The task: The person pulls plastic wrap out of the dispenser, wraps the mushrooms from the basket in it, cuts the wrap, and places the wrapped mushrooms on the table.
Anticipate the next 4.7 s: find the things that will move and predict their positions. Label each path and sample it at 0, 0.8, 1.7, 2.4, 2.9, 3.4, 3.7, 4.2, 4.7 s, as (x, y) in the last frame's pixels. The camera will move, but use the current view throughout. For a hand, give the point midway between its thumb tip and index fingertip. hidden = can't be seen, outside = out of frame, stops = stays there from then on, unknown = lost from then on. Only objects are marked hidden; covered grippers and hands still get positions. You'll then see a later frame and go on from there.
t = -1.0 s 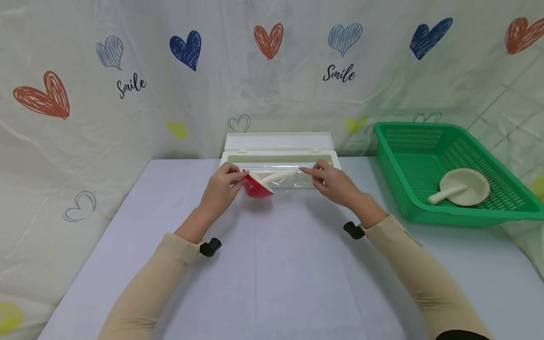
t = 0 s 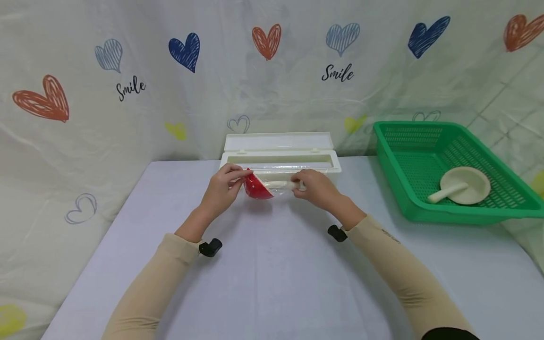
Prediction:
red-capped toy mushroom: (263, 185) (266, 182) (268, 174) (266, 175) (265, 173) (264, 172) (264, 171) (264, 167) (264, 164)
sheet of clear plastic wrap: (275, 182) (278, 181) (281, 176) (280, 176) (279, 175) (280, 173) (280, 172) (280, 168) (279, 164)
left hand: (255, 177) (258, 175) (267, 173) (266, 174) (265, 172) (264, 172) (264, 170) (264, 167) (263, 165)
right hand: (301, 187) (301, 191) (302, 183) (303, 184) (304, 183) (306, 180) (306, 178) (307, 172) (308, 169)

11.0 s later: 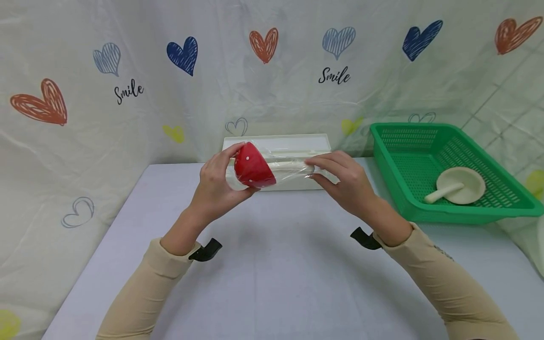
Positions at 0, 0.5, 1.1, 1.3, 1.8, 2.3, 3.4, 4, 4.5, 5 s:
red-capped toy mushroom: (261, 166) (261, 166) (261, 168) (262, 168) (263, 170) (263, 171) (266, 200) (269, 208) stops
sheet of clear plastic wrap: (278, 165) (278, 166) (279, 167) (279, 167) (280, 170) (280, 171) (281, 192) (283, 200) (279, 195) (279, 193)
left hand: (258, 167) (257, 167) (258, 167) (259, 168) (259, 170) (260, 171) (265, 201) stops
right hand: (316, 171) (318, 170) (319, 171) (320, 172) (321, 173) (322, 174) (319, 207) (314, 216) (309, 209) (301, 206)

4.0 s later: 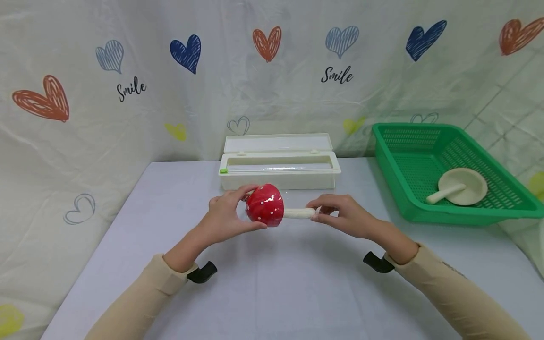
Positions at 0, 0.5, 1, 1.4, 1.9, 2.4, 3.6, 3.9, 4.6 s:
red-capped toy mushroom: (271, 207) (268, 205) (268, 204) (264, 204) (260, 202) (262, 200) (261, 185) (258, 186) (262, 197)
sheet of clear plastic wrap: (285, 199) (281, 194) (281, 192) (278, 193) (276, 190) (279, 189) (276, 181) (272, 181) (271, 191)
left hand: (269, 207) (266, 206) (267, 204) (262, 204) (261, 203) (260, 200) (260, 188) (259, 188) (264, 196)
right hand: (316, 216) (311, 208) (303, 205) (296, 201) (294, 197) (296, 195) (295, 186) (293, 188) (291, 198)

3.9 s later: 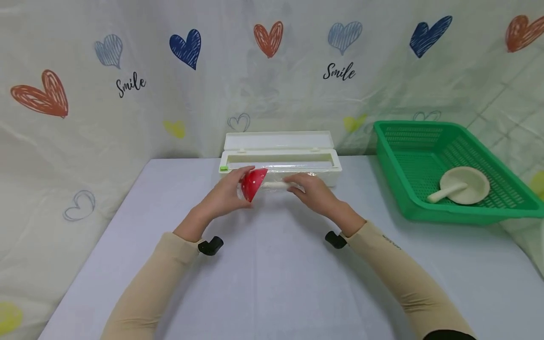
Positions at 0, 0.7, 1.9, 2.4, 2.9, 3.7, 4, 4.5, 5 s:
red-capped toy mushroom: (258, 184) (262, 195) (267, 198) stops
sheet of clear plastic wrap: (273, 181) (272, 191) (280, 193) (267, 192) stops
small green slide cutter: (224, 168) (224, 168) (224, 168) (224, 168) (224, 168) (226, 168) (229, 168) (233, 168) (235, 166)
left hand: (260, 186) (264, 194) (242, 171) (237, 165) stops
right hand: (294, 186) (292, 196) (300, 200) (301, 194) (265, 168) (234, 174) (236, 171) (238, 170) (241, 169)

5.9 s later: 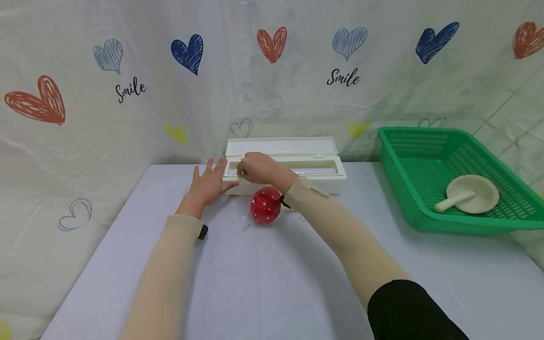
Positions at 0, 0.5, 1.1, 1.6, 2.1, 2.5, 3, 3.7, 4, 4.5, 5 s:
small green slide cutter: (241, 174) (244, 174) (248, 175) (250, 176) (249, 176) (249, 176) (250, 176) (285, 175) (294, 175) (304, 175) (315, 175)
right hand: (247, 176) (251, 176) (255, 177) (257, 177) (256, 179) (256, 179) (258, 178) (294, 178) (302, 178) (313, 178) (324, 178)

